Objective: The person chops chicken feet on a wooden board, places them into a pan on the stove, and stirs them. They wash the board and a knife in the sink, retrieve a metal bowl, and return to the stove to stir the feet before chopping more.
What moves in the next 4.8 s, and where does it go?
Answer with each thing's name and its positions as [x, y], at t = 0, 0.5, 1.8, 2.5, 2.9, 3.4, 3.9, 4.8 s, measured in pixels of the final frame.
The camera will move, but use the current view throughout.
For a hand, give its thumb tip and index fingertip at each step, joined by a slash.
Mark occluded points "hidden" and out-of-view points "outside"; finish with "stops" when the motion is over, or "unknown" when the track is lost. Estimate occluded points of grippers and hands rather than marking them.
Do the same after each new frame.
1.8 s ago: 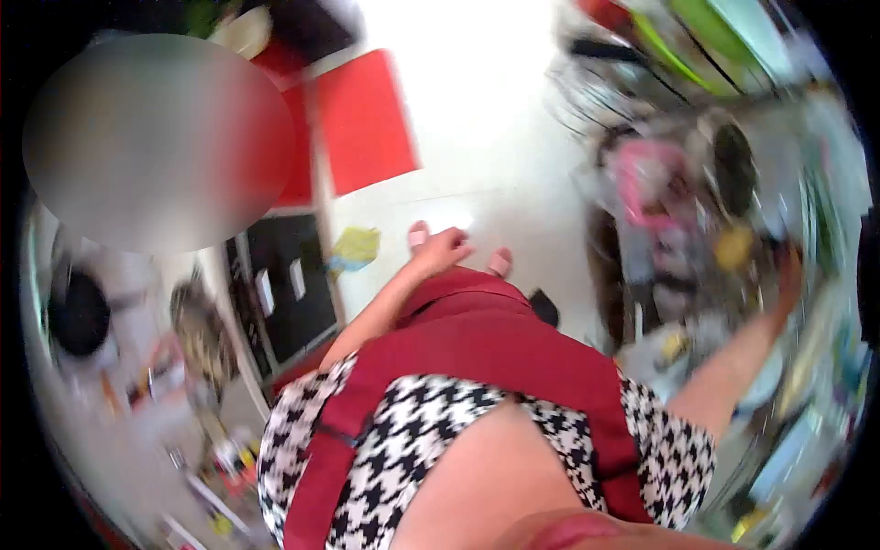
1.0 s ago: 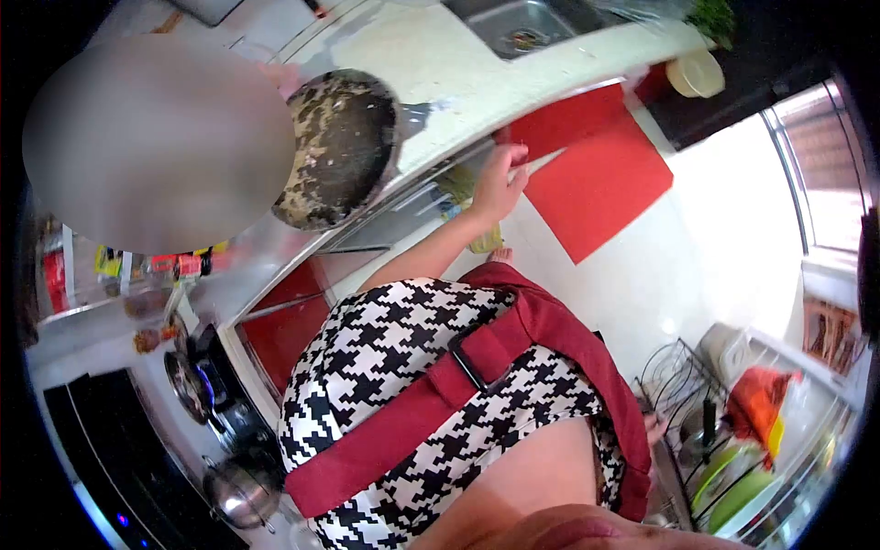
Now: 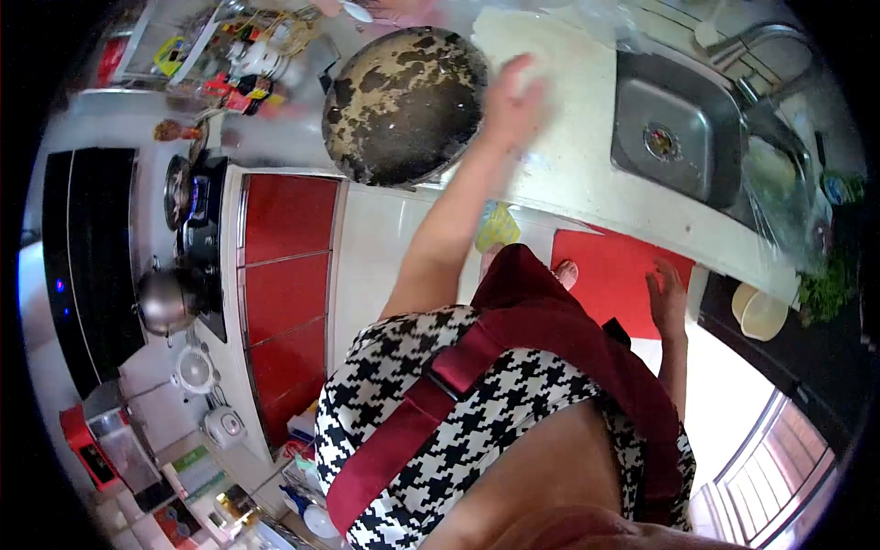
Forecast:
round wooden chopping board: [404, 106] [397, 105] [617, 112] [618, 105] [618, 110] [623, 107] stops
pull-out faucet spray head: [725, 48] [725, 48] [725, 48] [665, 31] [634, 41] [659, 71] [671, 50] [671, 50]
left hand: [539, 85]/[529, 59] [332, 116]/[316, 130] [552, 121]/[546, 115] [563, 112]/[556, 110] [562, 107]/[557, 108] [566, 107]/[559, 106] [562, 111]/[554, 108] [568, 107]/[560, 104]
right hand: [651, 276]/[657, 262] [434, 64]/[461, 38] [691, 68]/[715, 61] [649, 20]/[660, 10] [630, 19]/[628, 22] [661, 71]/[648, 69] [665, 98]/[668, 88] [636, 113]/[634, 83]

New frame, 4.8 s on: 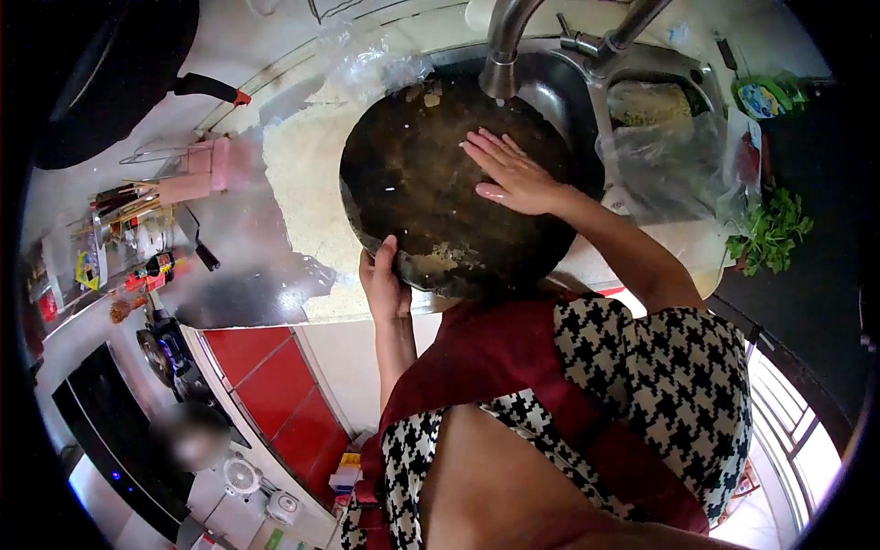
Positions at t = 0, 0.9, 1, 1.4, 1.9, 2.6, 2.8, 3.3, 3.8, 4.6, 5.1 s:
left hand: [390, 238]/[386, 227] [391, 240]/[387, 232] [390, 242]/[387, 233] [386, 240]/[386, 231] [388, 242]/[385, 233] [388, 239]/[387, 230] [387, 226]/[386, 219] [388, 224]/[386, 217] [376, 223]/[383, 219] [378, 226]/[386, 220] unknown
right hand: [477, 182]/[468, 140] [467, 144]/[472, 141] [501, 115]/[507, 114] [491, 120]/[495, 115] [503, 96]/[506, 92] [390, 157]/[383, 121] [502, 89]/[518, 82] [459, 88]/[472, 70] [402, 190]/[410, 137] [447, 236]/[432, 190] [476, 193]/[468, 178]

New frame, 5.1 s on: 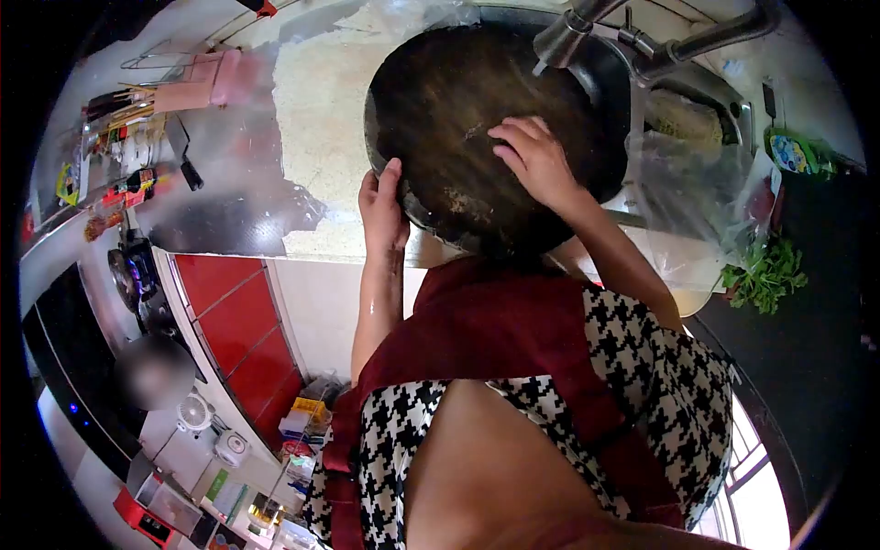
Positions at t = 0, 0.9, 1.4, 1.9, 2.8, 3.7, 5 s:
round wooden chopping board: [486, 137] [489, 137] [483, 132] [494, 139] [334, 244] [310, 203] [291, 161]
crumpled clear plastic bag: [426, 14] [426, 14] [426, 14] [426, 14] [426, 14] [426, 14] [496, 50]
right hand: [503, 151]/[499, 133] [538, 56]/[542, 41] [417, 220]/[403, 167] [575, 68]/[573, 80] [332, 175]/[344, 133] [269, 57]/[246, 38] [528, 77]/[521, 67]

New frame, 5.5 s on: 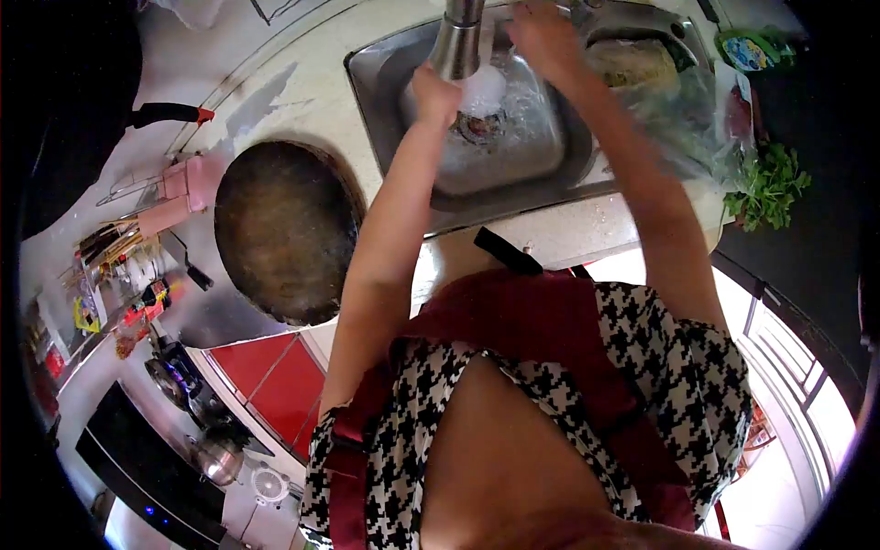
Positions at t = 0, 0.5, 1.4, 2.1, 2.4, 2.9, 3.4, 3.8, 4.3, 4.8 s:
faucet lever handle: [549, 3] [538, 3] hidden [530, 3] [522, 3] [522, 3] [522, 3] [522, 3] [409, 127] [347, 262]
crumpled clear plastic bag: [477, 89] [424, 88] [271, 78] stops
left hand: [466, 78]/[452, 59] [422, 98]/[413, 92] [331, 176]/[284, 171] [425, 149]/[437, 141] [394, 249]/[386, 237] [405, 255]/[379, 237] [451, 201]/[445, 181] [407, 65]/[433, 69] [380, 244]/[354, 218] [328, 342]/[297, 337]
right hand: [502, 33]/[503, 15] [500, 34]/[503, 11] [411, 90]/[408, 59] [480, 25]/[493, 6] [381, 76]/[366, 89] [401, 237]/[380, 200] [428, 112]/[430, 126] [429, 76]/[422, 84] [418, 116]/[403, 81] [296, 308]/[269, 291]

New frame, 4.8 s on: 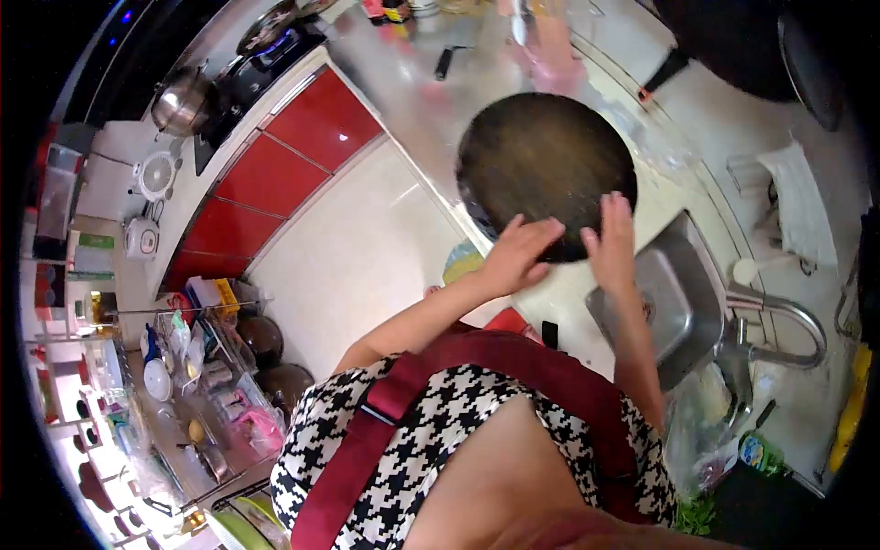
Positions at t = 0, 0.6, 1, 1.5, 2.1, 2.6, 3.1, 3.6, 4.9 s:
cleaver with black handle: [454, 47] [454, 47] [609, 82] [571, 119] [561, 189] hidden hidden hidden hidden
frying pan with black handle: [268, 27] [268, 27] [268, 27] [268, 27] [268, 27] [268, 27] outside outside outside
metal spatula with black handle: hidden hidden hidden hidden [294, 24] [299, 2] outside [299, 2] outside
left hand: [545, 270]/[559, 233] [391, 285]/[381, 276] [399, 248]/[385, 236] [380, 195]/[371, 184] [277, 120]/[276, 116] [261, 61]/[281, 59] [284, 40]/[296, 39] [290, 34]/[292, 38] [283, 39]/[290, 41]
right hand: [587, 229]/[608, 198] [616, 167]/[623, 164] [582, 119]/[602, 121] [648, 224]/[667, 227] [657, 294]/[676, 315] [299, 27]/[302, 22] [345, 15]/[342, 6] outside outside

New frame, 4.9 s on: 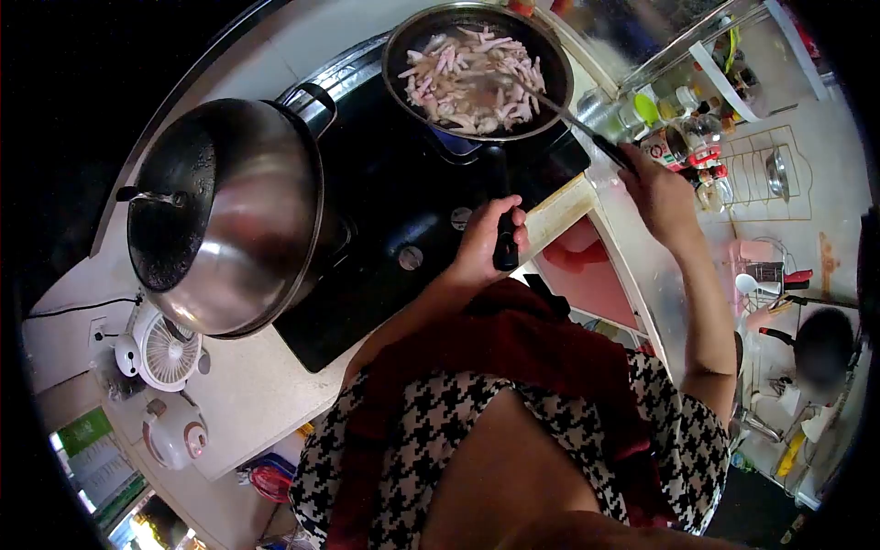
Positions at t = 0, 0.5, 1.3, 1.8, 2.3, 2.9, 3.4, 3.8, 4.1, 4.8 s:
metal spatula with black handle: [557, 110] [565, 127] [616, 86] [565, 51] [557, 88] [543, 89] [570, 107] [563, 276] [549, 318] hidden
left hand: [510, 199]/[516, 203] [493, 201]/[503, 203] [483, 225]/[473, 190] [475, 228]/[455, 188] [477, 228]/[457, 188] [477, 226]/[456, 186] [457, 236]/[442, 212] [391, 395]/[383, 384] [376, 465]/[371, 457] [358, 520]/[358, 515]
right hand: [625, 173]/[627, 146] [631, 192]/[629, 157] [680, 109]/[678, 92] [615, 73]/[618, 66] [632, 115]/[611, 90] [646, 123]/[614, 90] [626, 137]/[616, 108] [585, 218]/[584, 195] [435, 399]/[429, 396] [289, 419]/[287, 408]

